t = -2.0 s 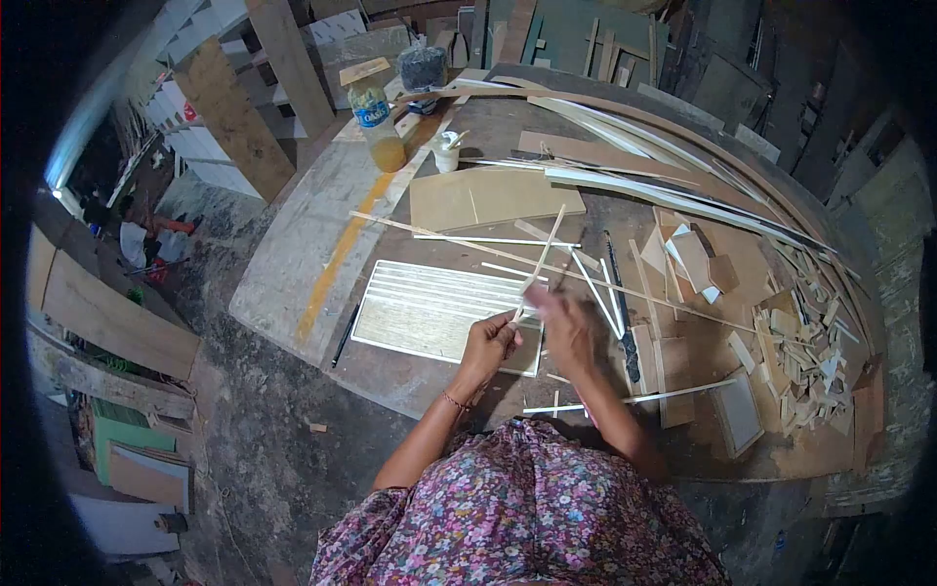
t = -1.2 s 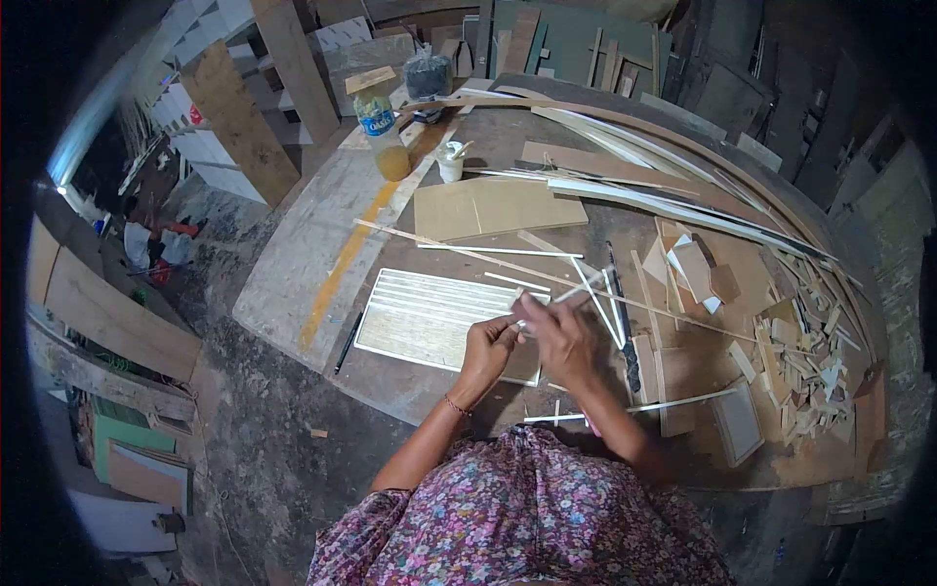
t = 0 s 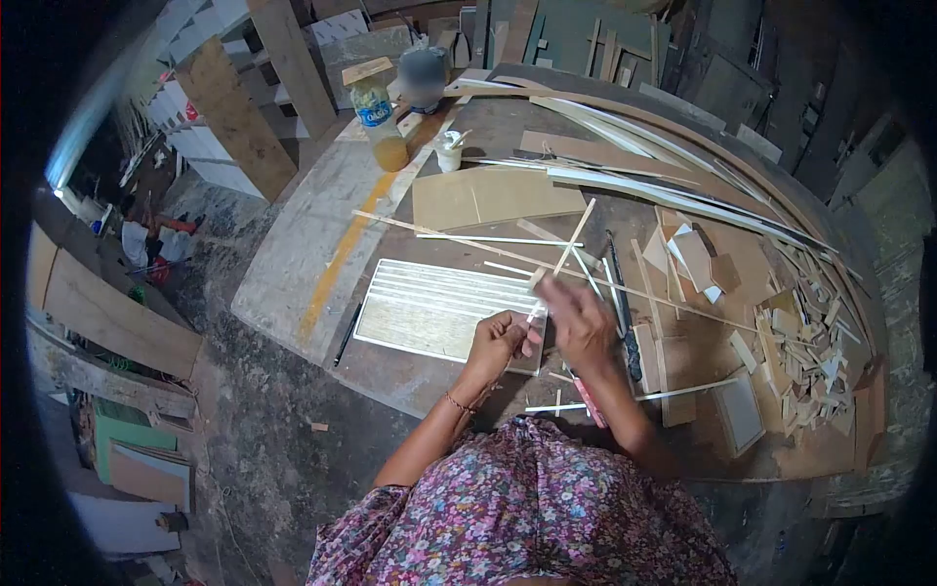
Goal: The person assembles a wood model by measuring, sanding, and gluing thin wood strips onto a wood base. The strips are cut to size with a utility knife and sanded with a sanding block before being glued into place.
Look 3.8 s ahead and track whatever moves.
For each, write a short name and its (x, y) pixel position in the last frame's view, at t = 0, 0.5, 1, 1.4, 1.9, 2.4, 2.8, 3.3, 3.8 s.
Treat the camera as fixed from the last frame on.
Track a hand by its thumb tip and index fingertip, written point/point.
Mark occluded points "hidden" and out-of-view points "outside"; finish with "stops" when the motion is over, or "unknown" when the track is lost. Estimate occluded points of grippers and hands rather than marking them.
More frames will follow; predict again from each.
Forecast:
thin pale wood strip: (539, 300) (535, 299) (537, 287) (553, 292) (540, 284) (495, 273) (470, 310) (508, 315) (508, 315)
maroon sanding block: (550, 292) (564, 271) (598, 265) (590, 268) (567, 252) (553, 279) (552, 291) (534, 302) (530, 298)
left hand: (524, 325)/(533, 330) (526, 326)/(533, 330) (521, 316)/(529, 321) (532, 324)/(538, 313) (542, 316)/(543, 318) (521, 303)/(517, 315) (515, 320)/(520, 310) (522, 308)/(527, 311) (512, 310)/(513, 309)
right hand: (562, 303)/(554, 277) (570, 286)/(564, 257) (568, 278)/(580, 270) (566, 272)/(572, 266) (541, 267)/(551, 249) (542, 310)/(550, 281) (555, 321)/(549, 287) (536, 309)/(536, 279) (538, 306)/(532, 279)

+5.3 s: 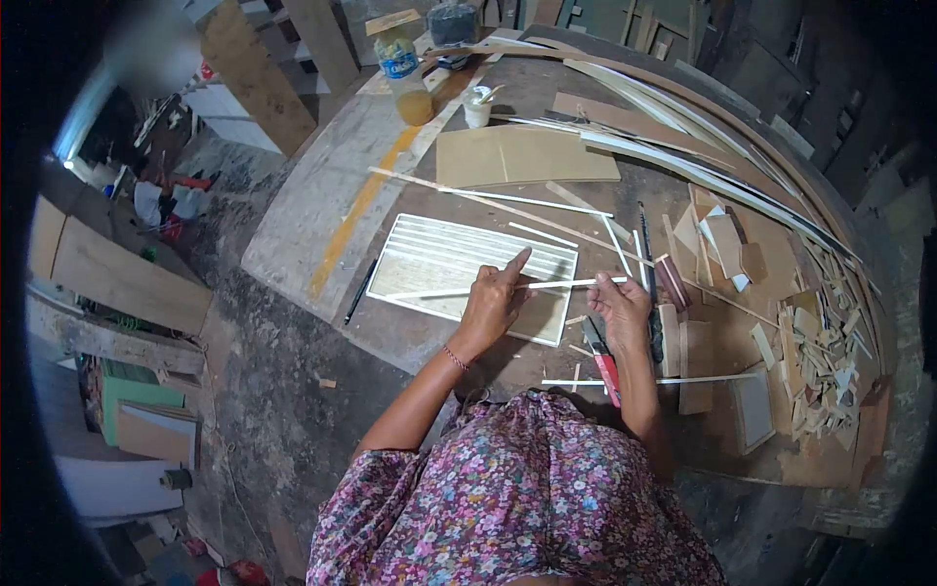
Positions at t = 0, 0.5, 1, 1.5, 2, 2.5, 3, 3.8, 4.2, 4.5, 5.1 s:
thin pale wood strip: (508, 289) (485, 285) (467, 283) (468, 284) (469, 277) (470, 279) (469, 282) (467, 284) (461, 283) (460, 273) (486, 308)
left hand: (528, 293)/(528, 250) (498, 291)/(501, 286) (503, 311)/(487, 283) (497, 309)/(482, 284) (495, 309)/(486, 283) (504, 312)/(496, 286) (489, 316)/(487, 294) (499, 323)/(497, 296) (493, 325)/(495, 294) (496, 299)/(499, 279) (579, 295)/(578, 288)
right hand: (601, 277)/(601, 277) (557, 297)/(564, 299) (553, 294)/(560, 298) (542, 299)/(551, 300) (545, 300)/(547, 300) (559, 301)/(559, 296) (563, 307)/(564, 300) (564, 308)/(564, 303) (558, 306)/(558, 302) (559, 299)/(561, 294) (596, 296)/(605, 284)

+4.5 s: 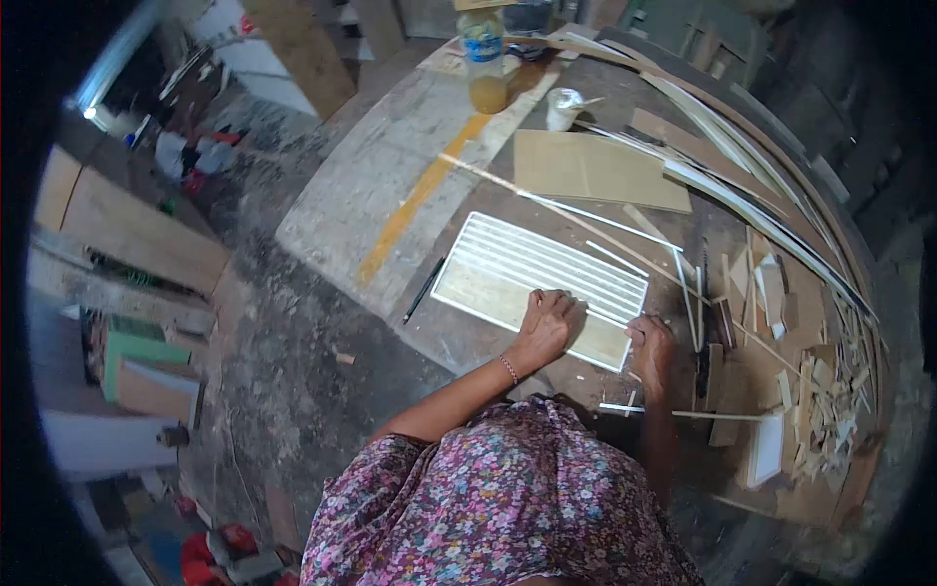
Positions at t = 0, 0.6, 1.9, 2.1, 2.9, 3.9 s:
thin pale wood strip: (539, 290) (567, 333) (581, 373) (592, 368) (606, 351) (589, 351)
maroon sanding block: (723, 324) (723, 324) (723, 324) (723, 324) (689, 323) (666, 312)
left hand: (575, 323)/(581, 304) (656, 333)/(655, 325) (658, 356)/(654, 355) (668, 360)/(665, 357) (678, 328)/(675, 331) (652, 336)/(657, 338)
right hand: (631, 330)/(634, 325) (668, 335)/(677, 325) (723, 392)/(743, 379) (721, 359)/(741, 345) (707, 347)/(714, 321) (681, 341)/(684, 316)

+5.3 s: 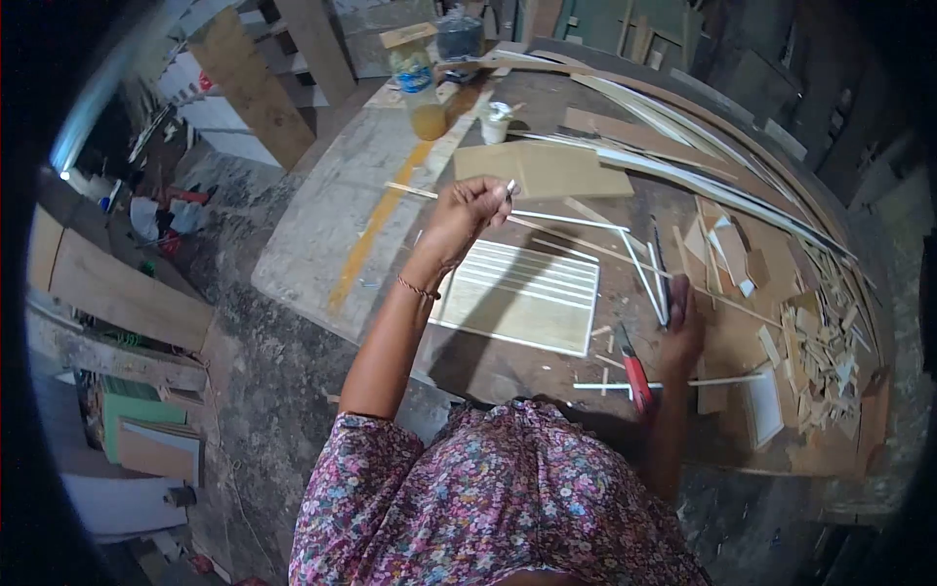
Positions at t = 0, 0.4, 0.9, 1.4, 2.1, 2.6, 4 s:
thin pale wood strip: (458, 261) (430, 229) (420, 221) (436, 185) (443, 170) (438, 175) (411, 206)
flat wooden glue spreader: (511, 111) (511, 111) (511, 111) (511, 111) (510, 105) (519, 85) (504, 136)
left hand: (507, 187)/(515, 195) (421, 139)/(435, 128) (396, 148)/(415, 153) (442, 173)/(445, 174) (452, 157)/(454, 164) (445, 160)/(449, 162) (415, 195)/(425, 192)
right hand: (673, 303)/(684, 285) (466, 230)/(467, 227) (414, 204)/(418, 208) (467, 161)/(462, 171) (504, 101)/(511, 114) (525, 80)/(525, 85) (513, 148)/(517, 141)

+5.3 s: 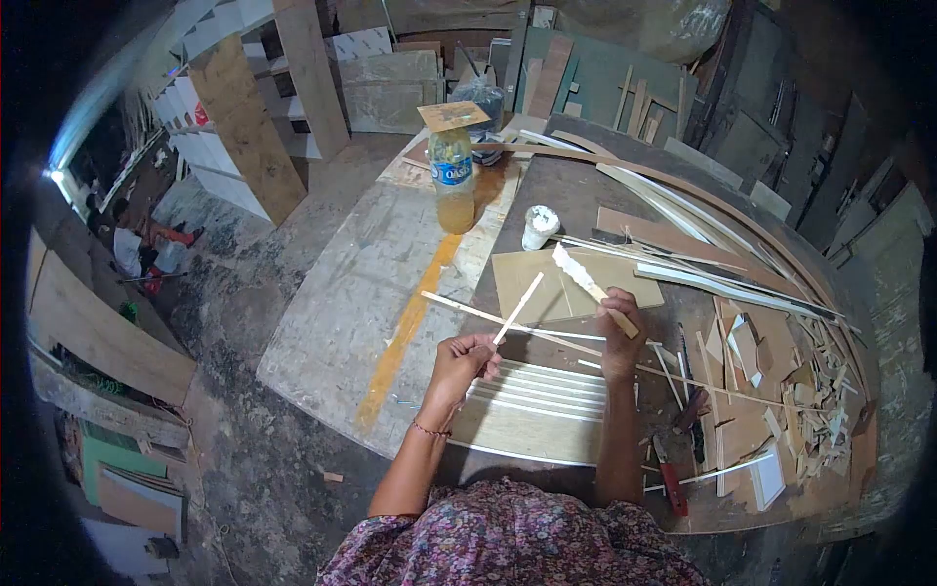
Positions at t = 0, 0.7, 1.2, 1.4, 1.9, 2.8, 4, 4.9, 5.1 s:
flat wooden glue spreader: (594, 290) (589, 296) (562, 335) (571, 327) (575, 323) (576, 313) (557, 335) (571, 325) (587, 307)
right hand: (600, 310)/(604, 305) (594, 319)/(597, 307) (570, 353)/(574, 341) (580, 346)/(583, 335) (589, 339)/(590, 329) (597, 327)/(593, 317) (570, 354)/(572, 341) (596, 330)/(587, 323) (604, 315)/(597, 310)

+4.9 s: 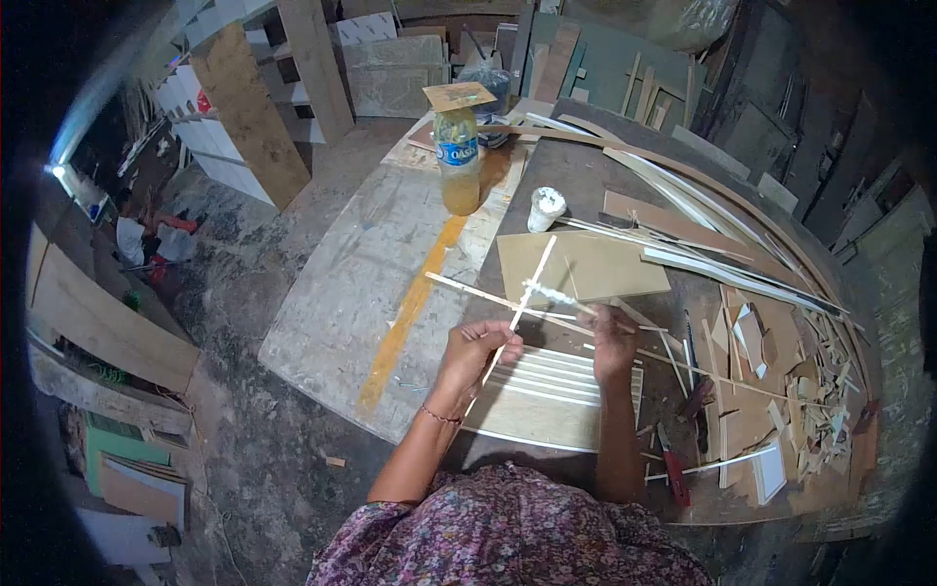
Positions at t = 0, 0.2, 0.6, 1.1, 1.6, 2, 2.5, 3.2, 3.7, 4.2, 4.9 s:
flat wooden glue spreader: (578, 306) (594, 287) (569, 319) (567, 315) (564, 312) (565, 309) (588, 292) (556, 315) (569, 313) (569, 320) (573, 304)
right hand: (603, 312)/(594, 305) (612, 296)/(604, 292) (584, 325)/(582, 318) (585, 319)/(583, 311) (584, 320)/(580, 311) (586, 320)/(578, 314) (608, 303)/(596, 298) (580, 322)/(569, 316) (588, 323)/(581, 317) (594, 328)/(582, 325) (596, 311)/(582, 306)

